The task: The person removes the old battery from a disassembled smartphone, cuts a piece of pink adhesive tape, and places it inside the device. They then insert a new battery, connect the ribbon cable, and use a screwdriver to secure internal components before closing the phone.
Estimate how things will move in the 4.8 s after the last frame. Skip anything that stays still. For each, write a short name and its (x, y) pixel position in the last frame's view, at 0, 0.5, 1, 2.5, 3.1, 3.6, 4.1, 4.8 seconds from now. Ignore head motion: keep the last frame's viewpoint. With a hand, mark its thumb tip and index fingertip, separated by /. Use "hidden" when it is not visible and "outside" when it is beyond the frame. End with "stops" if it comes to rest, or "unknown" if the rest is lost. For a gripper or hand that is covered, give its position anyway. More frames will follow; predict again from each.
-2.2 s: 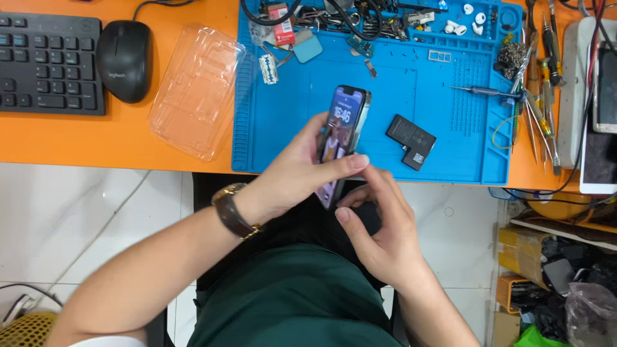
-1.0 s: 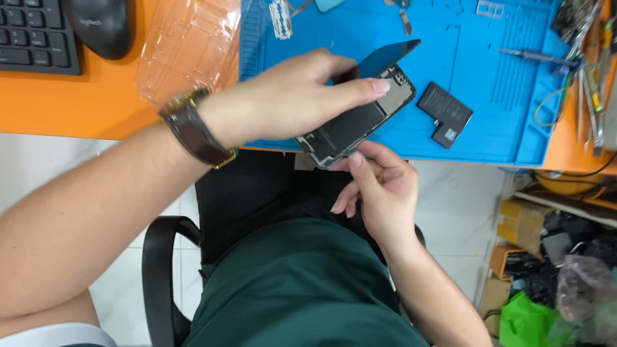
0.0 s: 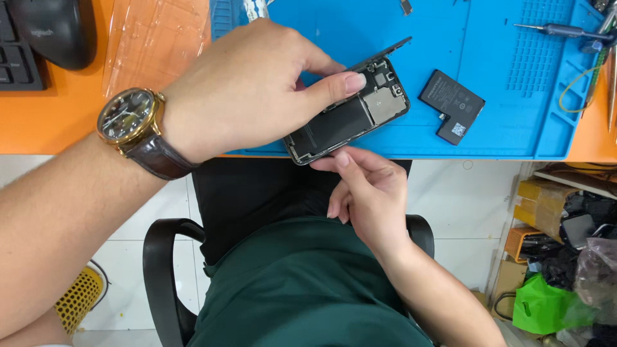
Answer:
black smartphone: (347, 116) (327, 109) (325, 107) (339, 106) (337, 107) stops
plain black L-shaped battery: (337, 125) (260, 112) (194, 107) (293, 109) (293, 113) (294, 112) (294, 117) (287, 117)
left hand: (358, 81)/(342, 98) (286, 91)/(317, 79) (253, 102)/(294, 81) (323, 167)/(298, 84) (322, 171)/(297, 85) (321, 168)/(294, 85) (320, 160)/(289, 82) (318, 158)/(290, 77)
right hand: (343, 153)/(327, 150) (365, 164)/(358, 145) (328, 161)/(332, 108) (374, 147)/(380, 116) (364, 119)/(367, 91) (368, 108)/(368, 85) (369, 108)/(367, 88) (354, 114)/(358, 88)

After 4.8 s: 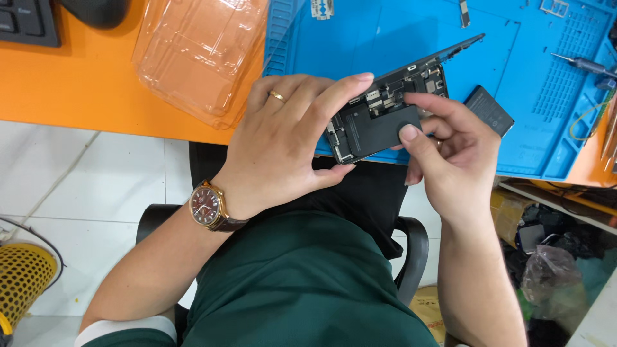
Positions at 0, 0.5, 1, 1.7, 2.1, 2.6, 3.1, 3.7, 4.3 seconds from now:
plain black L-shaped battery: (382, 130) (466, 156) (559, 157) (561, 149) stops
L-shaped battery with QR label and white adhesive: (491, 110) (491, 110) (491, 110) (527, 136) (486, 142) (484, 145) (488, 153) (476, 152) (478, 153)
pink-purple battery backing film: hidden hidden hidden hidden (485, 145) (484, 147) (487, 170) (474, 188) (563, 137)
left hand: (354, 162)/(360, 81) (351, 168)/(358, 85) (351, 172)/(348, 82) (346, 168)/(344, 86) (348, 168)/(340, 84) (348, 170)/(345, 92) (350, 170)/(348, 96) (354, 168)/(354, 102) (352, 167)/(354, 100)
right hand: (405, 125)/(410, 98) (493, 152)/(492, 119) (599, 161)/(607, 135) (534, 150)/(544, 153) (518, 141)/(518, 122) (499, 128)/(500, 126) (507, 173)/(504, 178) (481, 206)/(494, 211) (505, 148)/(539, 116)

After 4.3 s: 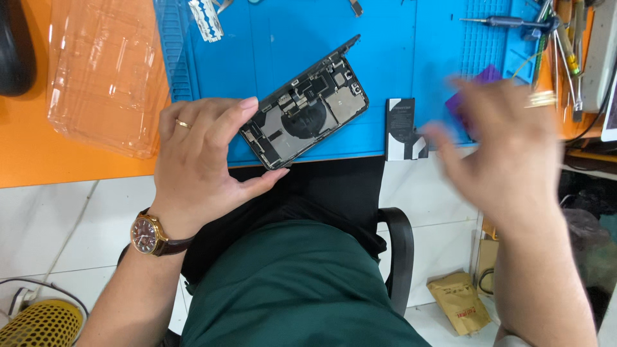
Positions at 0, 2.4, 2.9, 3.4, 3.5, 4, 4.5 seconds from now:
black smartphone: (303, 113) (307, 92) (306, 96) (300, 100) (297, 103) (299, 105) (312, 103)
L-shaped battery with QR label and white adhesive: (403, 130) hidden (487, 194) (453, 165) (440, 150) (441, 147) (427, 127)
left hand: (287, 169)/(249, 106) (294, 173)/(259, 108) (283, 162)/(259, 118) (288, 174)/(250, 113) (289, 177)/(249, 114) (282, 170)/(246, 107) (281, 171)/(245, 106)

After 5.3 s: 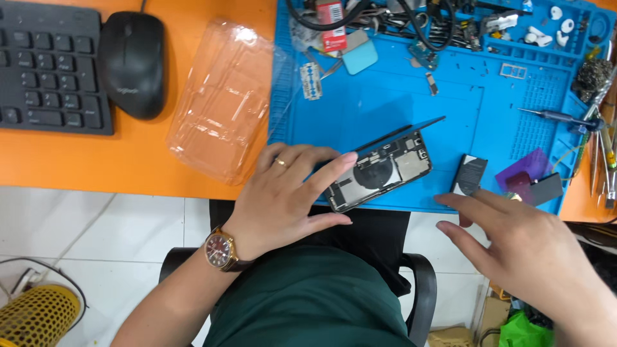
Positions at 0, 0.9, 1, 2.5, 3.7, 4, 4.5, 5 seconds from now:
pink L-shaped film sheet: hidden hidden hidden (377, 287) (253, 267) (259, 277) (344, 306) (337, 312)
black-handled scissors: hidden hidden hidden hidden hidden outside (392, 307) (389, 307)
left hand: (351, 220)/(352, 159) (355, 221)/(350, 150) (357, 218)/(349, 151) (373, 269)/(371, 262) (248, 240)/(249, 234) (272, 250)/(275, 243) (365, 282)/(379, 267) (365, 287)/(391, 272)
right hand: (445, 231)/(441, 201) (451, 206)/(446, 215) (440, 215)/(424, 214) (434, 266)/(427, 258) outside (604, 215)/(584, 185) outside/(367, 299) outside/(369, 310)

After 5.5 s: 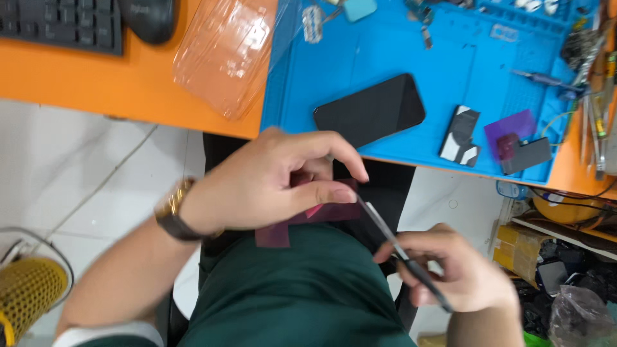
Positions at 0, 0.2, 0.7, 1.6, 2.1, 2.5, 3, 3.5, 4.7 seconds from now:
pink L-shaped film sheet: (307, 214) (300, 222) (298, 228) (319, 208) (308, 127) (290, 126) (319, 114) (359, 147) (274, 180)
black-handled scissors: (401, 254) (401, 265) (400, 276) (468, 274) hidden hidden hidden hidden hidden
left hand: (352, 198)/(362, 179) (357, 214)/(363, 217) (366, 244)/(366, 239) (347, 238)/(384, 202) (329, 83)/(337, 98) (303, 84)/(300, 119) (339, 97)/(339, 116) (384, 135)/(373, 156) (284, 174)/(289, 182)
right hand: (417, 294)/(377, 263) (421, 308)/(384, 279) (413, 311)/(387, 292) (455, 291)/(424, 258) outside unknown

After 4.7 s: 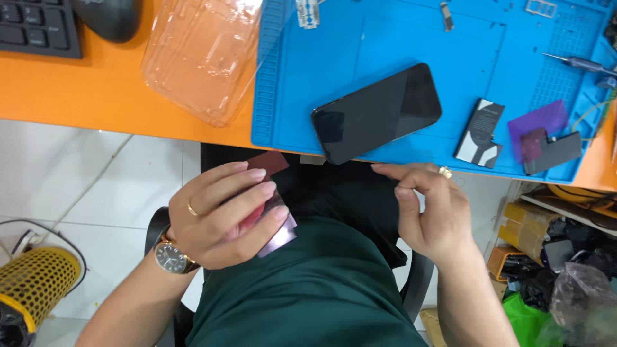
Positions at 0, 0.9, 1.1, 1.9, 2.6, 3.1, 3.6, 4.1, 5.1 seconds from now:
pink L-shaped film sheet: (267, 204) (213, 105) (216, 104) (253, 79) hidden hidden hidden hidden hidden
left hand: (279, 195)/(284, 207) (252, 166)/(238, 132) (259, 174)/(242, 133) (303, 173)/(285, 122) (320, 189)/(312, 148) (286, 188)/(273, 163) (240, 176)/(210, 143) (394, 163)/(374, 85) (387, 151)/(378, 92)
right hand: (405, 187)/(405, 189) (395, 199)/(400, 195) (401, 202)/(407, 197) (408, 200)/(408, 202) (419, 167)/(416, 174) (416, 158)/(416, 164) (430, 155)/(419, 146) (475, 162)/(466, 146) (610, 138)/(606, 152)

